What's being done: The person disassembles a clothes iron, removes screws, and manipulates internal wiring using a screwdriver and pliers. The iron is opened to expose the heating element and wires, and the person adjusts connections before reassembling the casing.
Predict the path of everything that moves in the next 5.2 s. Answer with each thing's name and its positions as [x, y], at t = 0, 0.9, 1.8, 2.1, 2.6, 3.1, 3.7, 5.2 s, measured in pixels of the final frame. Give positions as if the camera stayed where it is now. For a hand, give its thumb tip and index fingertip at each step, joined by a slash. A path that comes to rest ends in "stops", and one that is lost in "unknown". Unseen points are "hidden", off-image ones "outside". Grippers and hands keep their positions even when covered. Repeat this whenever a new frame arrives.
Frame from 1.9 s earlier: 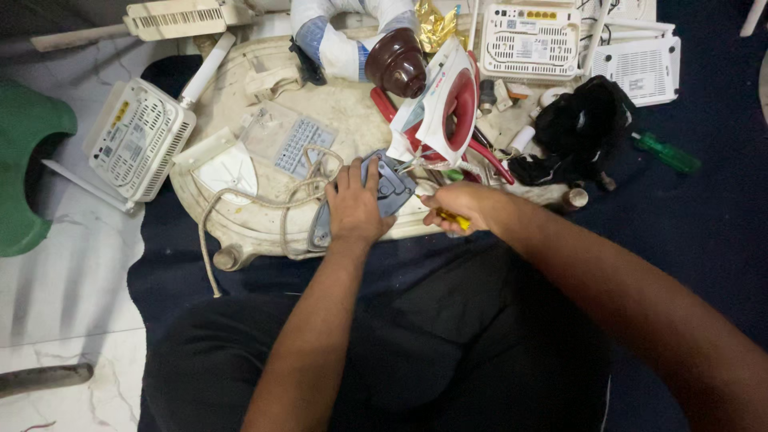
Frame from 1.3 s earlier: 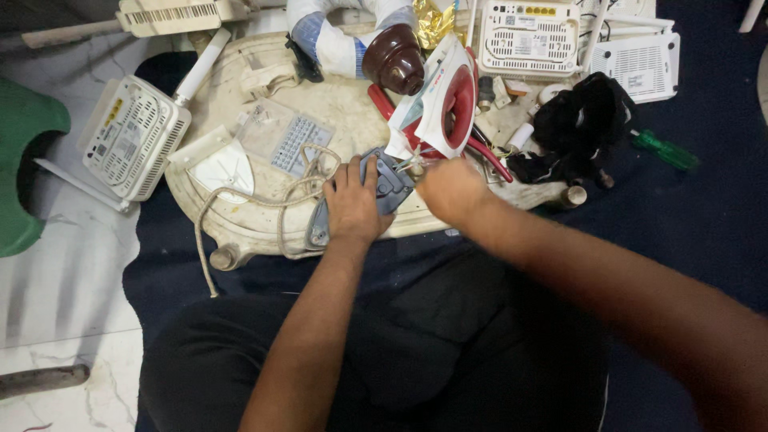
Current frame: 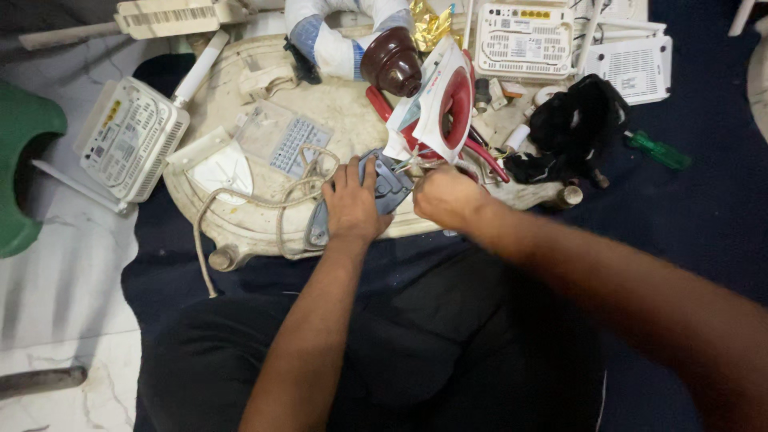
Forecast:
yellow-handled screwdriver: hidden [424, 195] [420, 192] [419, 191] [417, 190] [415, 188] hidden [437, 180]
right hand: [435, 203]/[438, 197] [421, 187]/[436, 185] [412, 214]/[418, 198] [423, 193]/[437, 209] [413, 176]/[435, 186] [419, 199]/[438, 191] [418, 181]/[440, 189] [432, 180]/[444, 175]

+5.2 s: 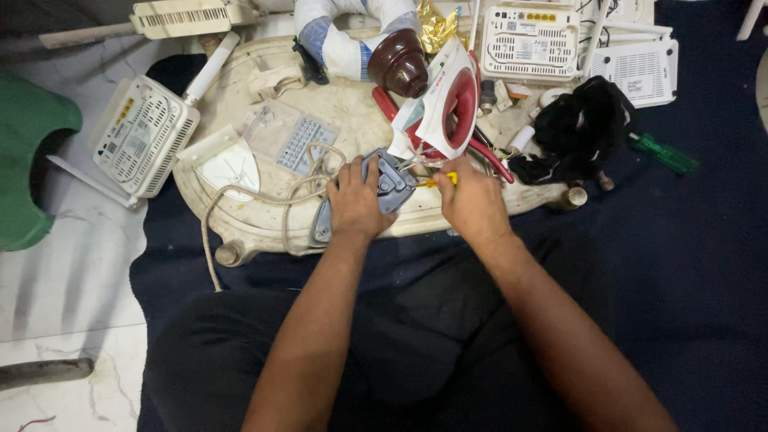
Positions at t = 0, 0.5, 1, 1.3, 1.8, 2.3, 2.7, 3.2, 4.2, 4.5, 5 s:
yellow-handled screwdriver: [442, 179] [440, 174] [435, 167] [434, 163] [436, 167] [436, 166] [398, 187] [382, 156] [492, 147] [472, 144] [472, 138]
left hand: [394, 219]/[372, 156] [394, 219]/[371, 156] [394, 219]/[370, 156] [394, 219]/[371, 156] [394, 218]/[371, 156] [394, 219]/[369, 156] [392, 220]/[369, 156] [395, 216]/[384, 161] [404, 200]/[407, 181] stops
right hand: [437, 179]/[449, 174] [447, 164]/[456, 153] [431, 168]/[439, 146] [434, 164]/[441, 141] [432, 165]/[434, 146] [432, 165]/[436, 151] [437, 184]/[420, 166] [398, 196]/[400, 160] [475, 169]/[492, 160] [468, 169]/[474, 168] [450, 182]/[454, 172]

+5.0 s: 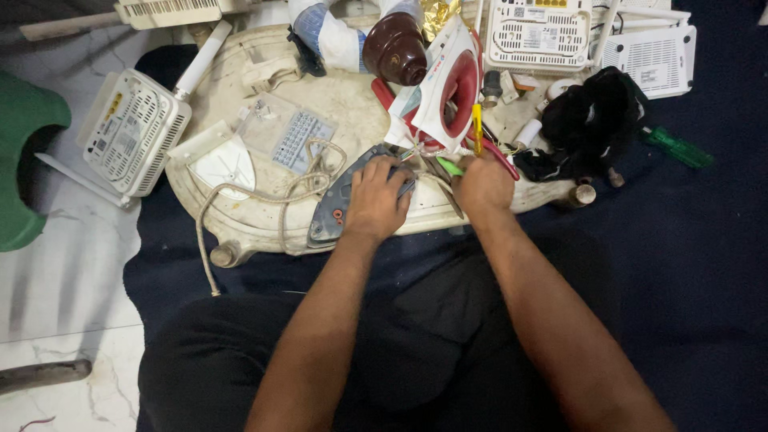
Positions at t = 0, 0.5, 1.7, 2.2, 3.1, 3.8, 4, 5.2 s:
yellow-handled screwdriver: [478, 130] [494, 118] stops
light green-handled screwdriver: [449, 167] [442, 163] [423, 154] [425, 153] [434, 162] stops
left hand: [409, 197]/[410, 177] [406, 195]/[378, 151] [408, 201]/[384, 152] [403, 193]/[389, 153] [405, 199]/[391, 157] [405, 200]/[390, 157] [405, 202]/[390, 158] [404, 207]/[370, 144]
right hand: [455, 176]/[460, 165] [453, 150]/[456, 131] [426, 154]/[432, 125] [430, 151]/[428, 124] [440, 148]/[449, 141] [430, 166]/[431, 147] [426, 161]/[423, 135] [431, 171]/[432, 146]

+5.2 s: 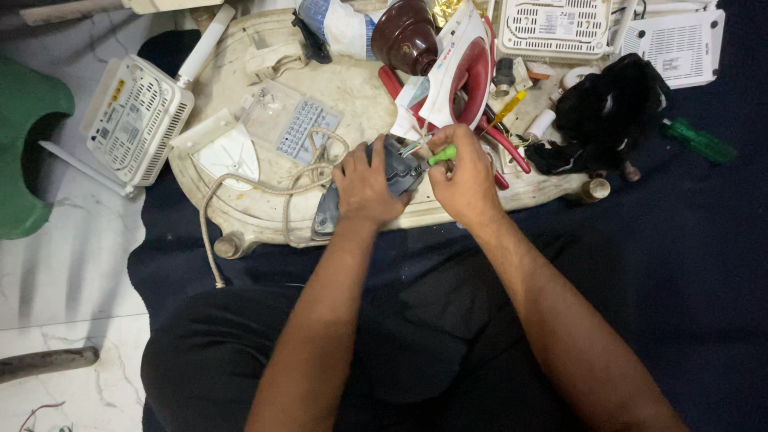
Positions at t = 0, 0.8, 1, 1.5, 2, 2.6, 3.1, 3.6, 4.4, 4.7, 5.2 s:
light green-handled screwdriver: [439, 157] [448, 156] [448, 153] [442, 140] [419, 132] [422, 129] [417, 130] [412, 131] [424, 130] stops
left hand: [410, 199]/[376, 134] [410, 206]/[381, 134] [411, 203]/[378, 131] [405, 215]/[387, 139] stops
right hand: [439, 163]/[441, 136] [433, 154]/[436, 136] [430, 156]/[437, 133] [429, 144]/[440, 109] [408, 137]/[407, 102] [410, 132]/[412, 100] [407, 137]/[413, 132] [412, 123]/[418, 102] [423, 121]/[429, 90] [421, 123]/[430, 94] [418, 137]/[409, 126]

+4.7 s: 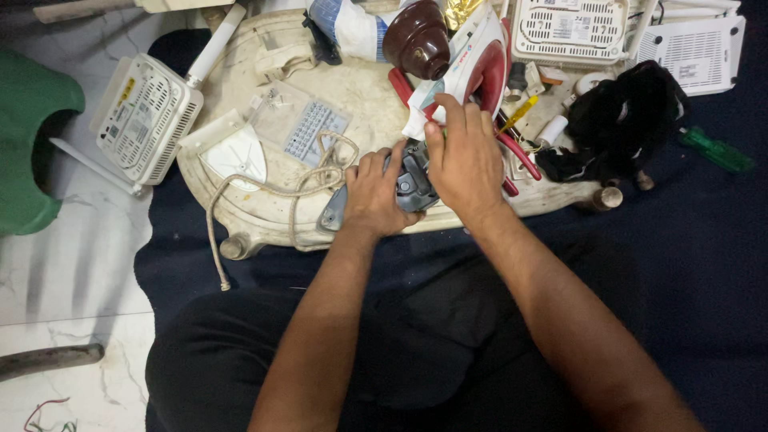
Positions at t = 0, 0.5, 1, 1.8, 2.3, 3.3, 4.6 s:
light green-handled screwdriver: [437, 132] [435, 132] [434, 131] [449, 135] [411, 164] hidden [462, 173]
right hand: [432, 128]/[442, 99] [430, 143]/[421, 131] [441, 132]/[436, 109] [438, 125]/[455, 92] [436, 163]/[430, 138] [411, 150]/[422, 151] [468, 195]/[479, 188]

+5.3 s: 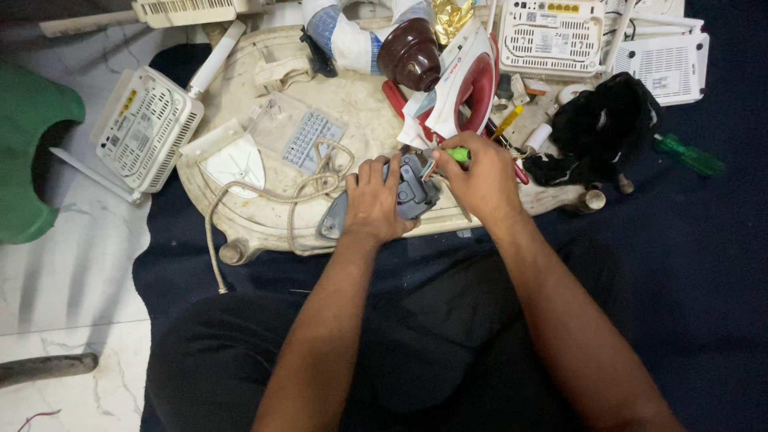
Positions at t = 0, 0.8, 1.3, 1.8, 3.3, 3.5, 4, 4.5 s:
light green-handled screwdriver: [454, 156] [448, 159] [432, 154] [438, 154] [446, 144] [449, 146] [441, 159] [440, 154]
right hand: [436, 154]/[447, 148] [429, 157]/[442, 151] [436, 145]/[438, 137] [444, 140]/[450, 126] [445, 134]/[458, 112] [452, 144]/[457, 121] [441, 144]/[444, 138] [440, 141]/[445, 130]

